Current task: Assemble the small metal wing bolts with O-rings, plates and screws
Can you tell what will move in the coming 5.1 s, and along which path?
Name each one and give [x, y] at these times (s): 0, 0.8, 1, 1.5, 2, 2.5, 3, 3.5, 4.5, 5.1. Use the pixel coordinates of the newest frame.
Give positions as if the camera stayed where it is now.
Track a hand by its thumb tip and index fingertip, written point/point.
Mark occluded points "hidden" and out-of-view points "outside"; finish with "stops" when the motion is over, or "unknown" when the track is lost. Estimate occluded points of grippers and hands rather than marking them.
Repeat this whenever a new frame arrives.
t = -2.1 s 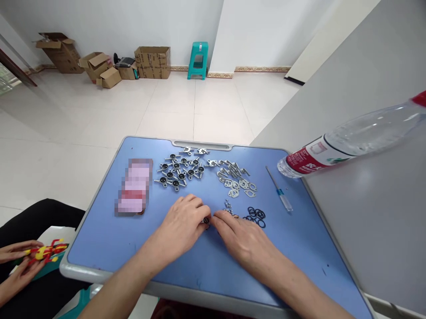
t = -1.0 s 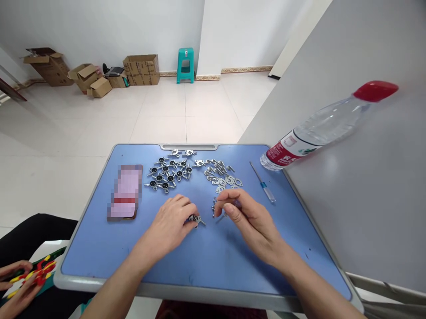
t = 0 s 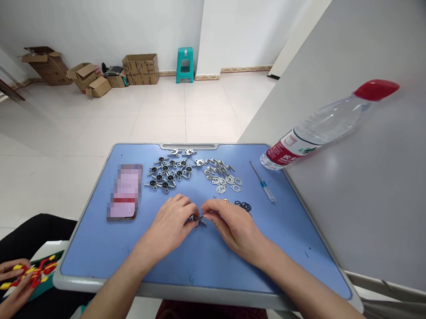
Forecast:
right hand: [208, 212]/[202, 215] [211, 215]/[194, 206] [211, 214]/[196, 200] [215, 212]/[197, 198] [216, 214]/[196, 199] [214, 207]/[205, 201] [213, 208]/[203, 199] [213, 211]/[203, 203] [214, 211]/[203, 205] [218, 210]/[204, 200]

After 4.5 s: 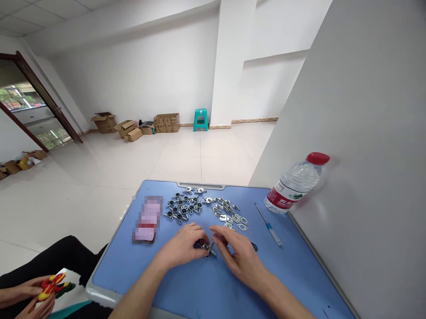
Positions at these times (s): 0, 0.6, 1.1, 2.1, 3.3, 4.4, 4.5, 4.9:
right hand: [218, 238]/[209, 231] [221, 237]/[209, 225] [218, 235]/[214, 234] [219, 237]/[214, 238] [213, 243]/[201, 235] [206, 243]/[191, 234] [206, 243]/[192, 233] [212, 242]/[196, 229]

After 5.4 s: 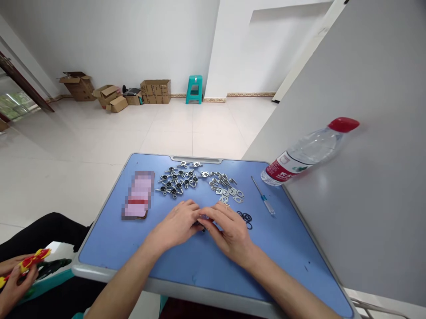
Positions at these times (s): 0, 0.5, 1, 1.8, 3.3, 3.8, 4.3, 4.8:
left hand: [202, 222]/[201, 226] [203, 224]/[203, 225] [203, 224]/[204, 226] [203, 224]/[203, 227] [206, 231]/[205, 228] stops
right hand: [204, 216]/[197, 219] [211, 216]/[199, 212] [212, 218]/[198, 214] [214, 218]/[200, 215] [222, 211]/[217, 211] [223, 214]/[216, 216] [217, 215]/[213, 217] [220, 220]/[207, 214]

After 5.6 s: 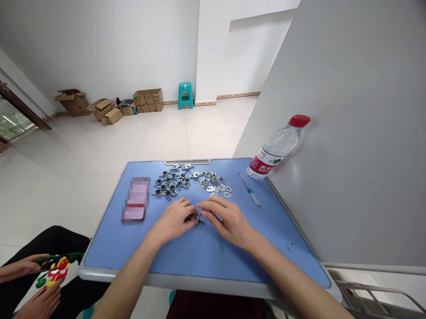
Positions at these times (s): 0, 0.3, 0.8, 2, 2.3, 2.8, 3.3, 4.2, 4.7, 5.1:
right hand: [205, 211]/[196, 209] [207, 206]/[196, 200] [208, 207]/[195, 202] [206, 205]/[198, 207] [206, 205]/[198, 207] [206, 207]/[197, 204] [209, 208]/[196, 203] [204, 208]/[199, 208] stops

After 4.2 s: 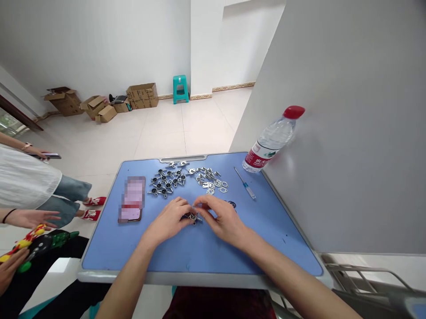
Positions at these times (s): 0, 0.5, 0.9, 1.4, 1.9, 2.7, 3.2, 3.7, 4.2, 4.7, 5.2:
left hand: [193, 219]/[196, 219] [193, 218]/[198, 218] [193, 218]/[198, 218] [192, 218]/[197, 219] [191, 217]/[193, 220] [192, 218]/[193, 221] [192, 218]/[192, 221] [190, 217]/[191, 222] [190, 220]/[187, 223] [192, 221]/[194, 222] [193, 219]/[194, 222]
right hand: [199, 206]/[193, 207] [203, 206]/[191, 206] [203, 204]/[192, 206] [202, 205]/[193, 203] [197, 211]/[186, 211] [198, 212]/[186, 212] [197, 212]/[185, 213] [196, 213]/[181, 212] [193, 215]/[177, 213] [195, 215]/[181, 214] [192, 215]/[185, 219]

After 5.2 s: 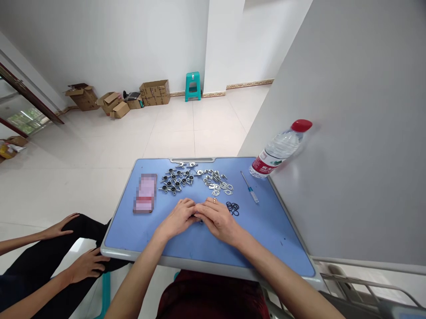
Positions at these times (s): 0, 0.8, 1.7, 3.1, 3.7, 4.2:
left hand: [199, 215]/[199, 218] [204, 220]/[204, 218] stops
right hand: [199, 211]/[193, 214] [206, 209]/[196, 208] [202, 209]/[197, 212] [211, 201]/[210, 205] [207, 208]/[206, 211] [205, 206]/[210, 211]

